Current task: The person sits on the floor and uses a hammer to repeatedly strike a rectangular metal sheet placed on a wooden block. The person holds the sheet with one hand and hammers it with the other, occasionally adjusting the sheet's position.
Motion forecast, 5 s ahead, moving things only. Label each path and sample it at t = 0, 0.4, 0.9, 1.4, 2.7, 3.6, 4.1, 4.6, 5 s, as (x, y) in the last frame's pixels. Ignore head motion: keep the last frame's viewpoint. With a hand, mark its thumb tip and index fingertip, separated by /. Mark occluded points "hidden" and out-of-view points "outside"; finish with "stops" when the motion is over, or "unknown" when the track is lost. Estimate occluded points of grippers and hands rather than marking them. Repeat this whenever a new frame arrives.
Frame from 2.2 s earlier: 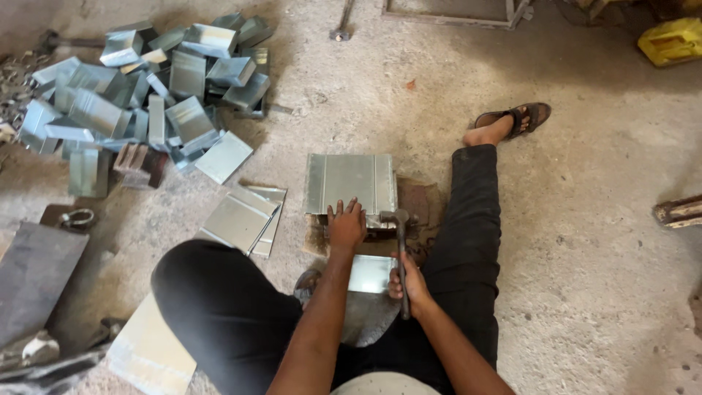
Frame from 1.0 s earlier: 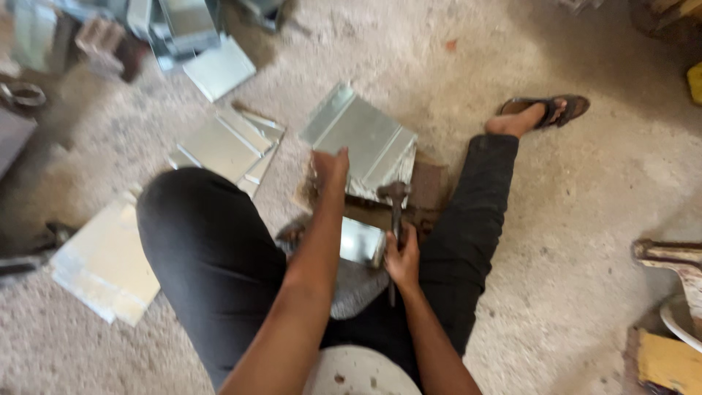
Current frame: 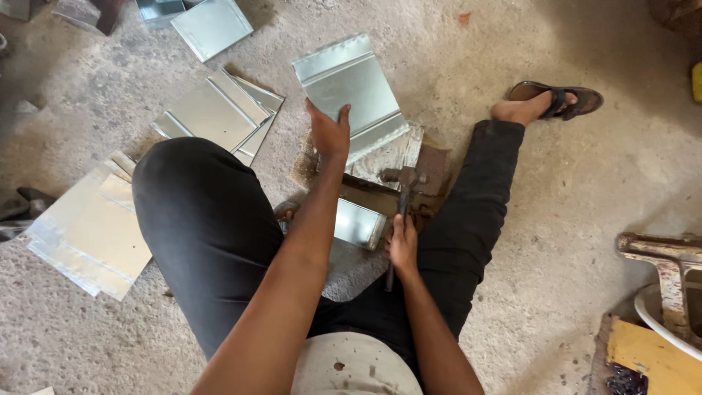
creased rectangular metal sheet: (350, 99) (355, 100) (355, 103) (358, 104) (354, 101) (357, 107) (356, 108) (352, 101) (358, 116)
ball-peen hammer: (400, 215) (476, 155) (429, 160) (453, 155) (432, 168) (437, 173) (431, 163) (407, 182) (407, 212)
left hand: (347, 107)/(304, 100) (352, 112)/(312, 107) (352, 113)/(313, 110) (351, 112)/(313, 107) (346, 115)/(311, 109) (345, 114)/(318, 110) (343, 113)/(317, 109) (341, 113)/(317, 111) (346, 120)/(318, 116)
right hand: (399, 215)/(392, 224) (461, 162)/(460, 159) (433, 154)/(438, 156) (442, 160)/(435, 173) (423, 178)/(421, 185) (428, 168)/(427, 176) (431, 162)/(427, 179) (397, 188)/(398, 190) (402, 215)/(408, 209)

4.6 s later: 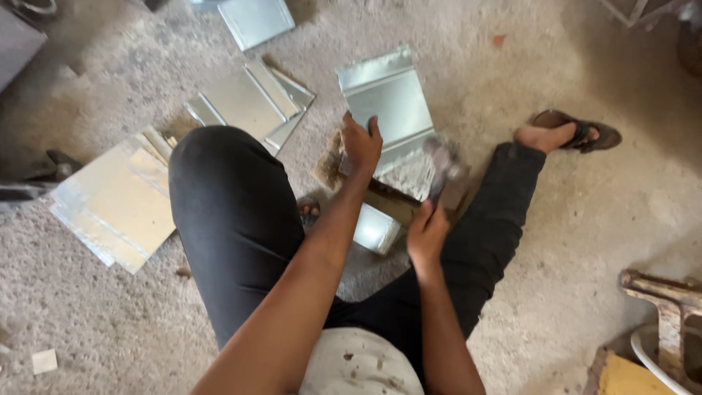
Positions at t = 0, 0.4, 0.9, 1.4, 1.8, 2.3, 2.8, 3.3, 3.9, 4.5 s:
creased rectangular metal sheet: (387, 109) (390, 124) (394, 128) (384, 139) (386, 131) (391, 133) (391, 135) (387, 132) stops
ball-peen hammer: (432, 196) (424, 225) (436, 219) (447, 219) (418, 220) (598, 260) (430, 206) (425, 217) (498, 233) (553, 278)
left hand: (375, 119)/(351, 113) (377, 126)/(351, 118) (342, 118)/(307, 110) (363, 130)/(330, 115) (365, 124)/(335, 111) (374, 126)/(344, 110) (371, 123)/(343, 111) (369, 123)/(340, 109) stops
right hand: (423, 201)/(422, 203) (420, 227)/(426, 222) (426, 232)/(421, 241) (431, 238)/(424, 244) (412, 234)/(406, 247) (576, 290)/(522, 269) (439, 235)/(428, 253) (423, 237)/(415, 251) (475, 254)/(462, 246) (513, 269)/(481, 243)

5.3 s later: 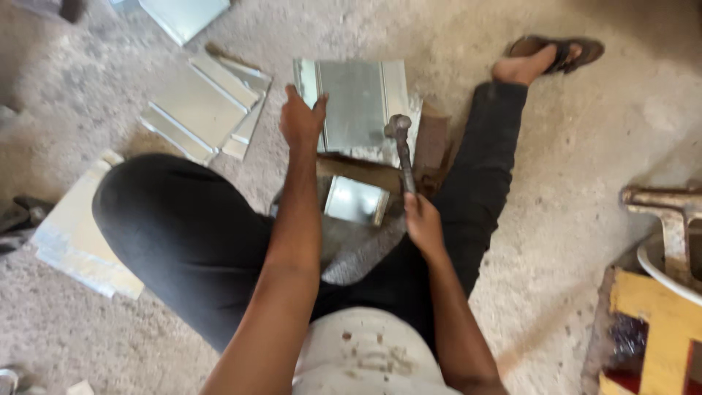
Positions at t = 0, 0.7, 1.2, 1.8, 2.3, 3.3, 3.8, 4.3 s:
creased rectangular metal sheet: (352, 103) (354, 113) (354, 105) (357, 110) (353, 109) (358, 120) (360, 119) (356, 126)
ball-peen hammer: (407, 173) (420, 167) (422, 164) (462, 165) (604, 217) (424, 153) (412, 150) (568, 195)
left hand: (328, 94)/(296, 90) (326, 99)/(289, 90) (329, 101)/(299, 96) (330, 103)/(300, 98) (327, 102)/(298, 100) (330, 109)/(301, 105) (331, 113)/(303, 109) (328, 119)/(300, 115)
right hand: (409, 190)/(405, 203) (427, 188)/(416, 204) (416, 183)/(411, 190) (444, 183)/(436, 181) (535, 203)/(510, 186) (433, 176)/(424, 196) (426, 174)/(422, 184) (490, 189)/(473, 184)

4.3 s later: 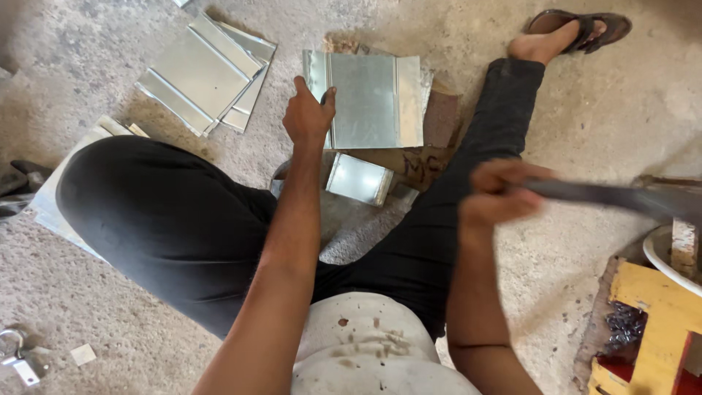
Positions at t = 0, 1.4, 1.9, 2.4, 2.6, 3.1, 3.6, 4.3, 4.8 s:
creased rectangular metal sheet: (364, 100) (367, 107) (368, 104) (374, 109) stops
ball-peen hammer: (592, 195) (414, 127) (600, 163) (602, 127) (494, 104) (623, 130) (525, 84) (548, 78) (473, 77)
left hand: (334, 91)/(304, 85) (336, 98)/(306, 95) (338, 96)/(308, 92) (343, 100)/(312, 94) (341, 102)/(309, 97) (340, 100)/(308, 95) (343, 102)/(312, 98) (341, 101)/(309, 95) (343, 101)/(309, 93)
right hand: (505, 182)/(486, 174) (423, 149)/(421, 153) (519, 165)/(499, 149) (567, 155)/(527, 148) (455, 142)/(444, 146) (578, 146)/(543, 128) (513, 128)/(485, 136) (533, 113)/(498, 118) (467, 118)/(447, 134)

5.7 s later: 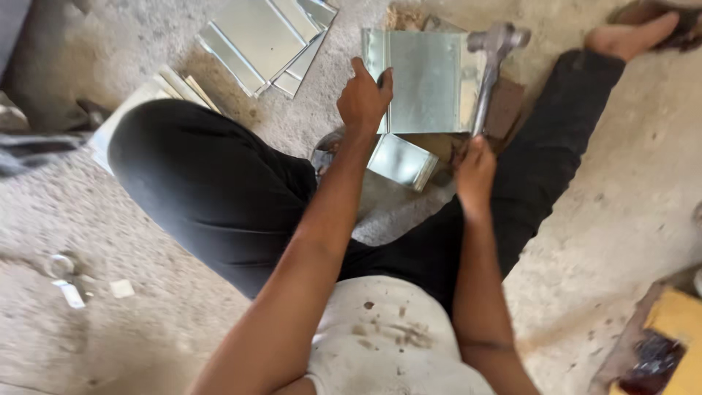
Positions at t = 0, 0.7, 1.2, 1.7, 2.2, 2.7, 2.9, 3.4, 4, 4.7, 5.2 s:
creased rectangular metal sheet: (420, 81) (442, 63) (452, 61) (455, 57) (456, 52) (426, 48) (413, 53) (404, 60) (425, 33) (445, 35) (441, 31)
ball-peen hammer: (486, 93) (450, 173) (432, 168) (628, 272) (429, 170) (424, 186) (425, 186) (464, 199) (444, 178) (454, 165) (444, 155)
left hand: (389, 73)/(357, 67) (391, 55)/(378, 43) (403, 63)/(385, 44) (404, 49)/(395, 34) (399, 46)/(391, 33) (378, 73)/(359, 60) (364, 101)/(339, 89) (379, 49)/(350, 20) (402, 39)/(366, 22) (428, 40)/(402, 28) (421, 39)/(393, 21)
right hand: (477, 141)/(463, 157) (444, 191)/(434, 194) (432, 177)/(421, 195) (573, 230)/(529, 214) (431, 187)/(423, 202) (425, 198)/(417, 215) (420, 199)/(416, 215) (454, 207)/(446, 217) (441, 200)/(446, 182) (452, 189)/(461, 162) (448, 179)/(464, 157)

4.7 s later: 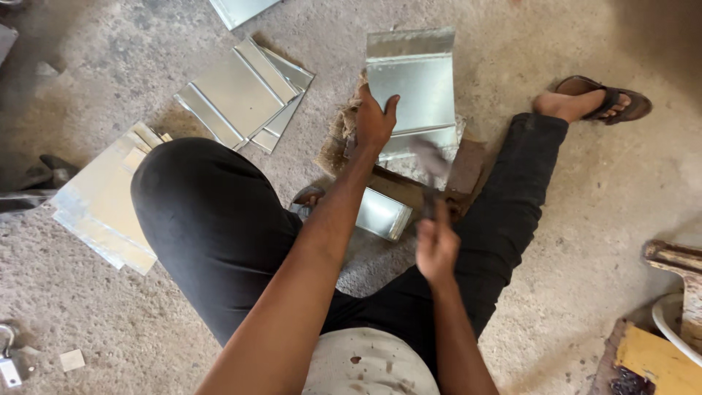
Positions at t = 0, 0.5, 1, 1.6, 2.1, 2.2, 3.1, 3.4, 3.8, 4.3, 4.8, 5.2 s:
creased rectangular metal sheet: (411, 93) (407, 90) (402, 90) (400, 98) (395, 92) (395, 92) (391, 96) (394, 87) (399, 88) (388, 90) (380, 89) (373, 87)
ball-peen hammer: (430, 200) (420, 192) (435, 188) (479, 198) (447, 186) (450, 181) (435, 181) (446, 177) (452, 171) (444, 168) (450, 182) (476, 178)
left hand: (398, 97)/(374, 87) (392, 96)/(367, 82) (387, 97)/(362, 83) (383, 102)/(360, 88) (379, 96)/(357, 82) (378, 97)/(357, 82) (373, 102)/(345, 88) (376, 94)/(343, 78) (380, 91)/(351, 77) (367, 91)/(341, 76) (361, 95)/(334, 79) (356, 92)/(324, 79)
right hand: (431, 221)/(435, 198) (425, 213)/(437, 194) (439, 207)/(446, 187) (460, 217)/(467, 196) (447, 201)/(459, 185) (450, 199)/(457, 185) (431, 187)/(429, 184) (430, 182)/(432, 180) (432, 177)/(438, 171) (436, 181)/(429, 182) (449, 187)/(469, 173) (457, 195)/(474, 175)

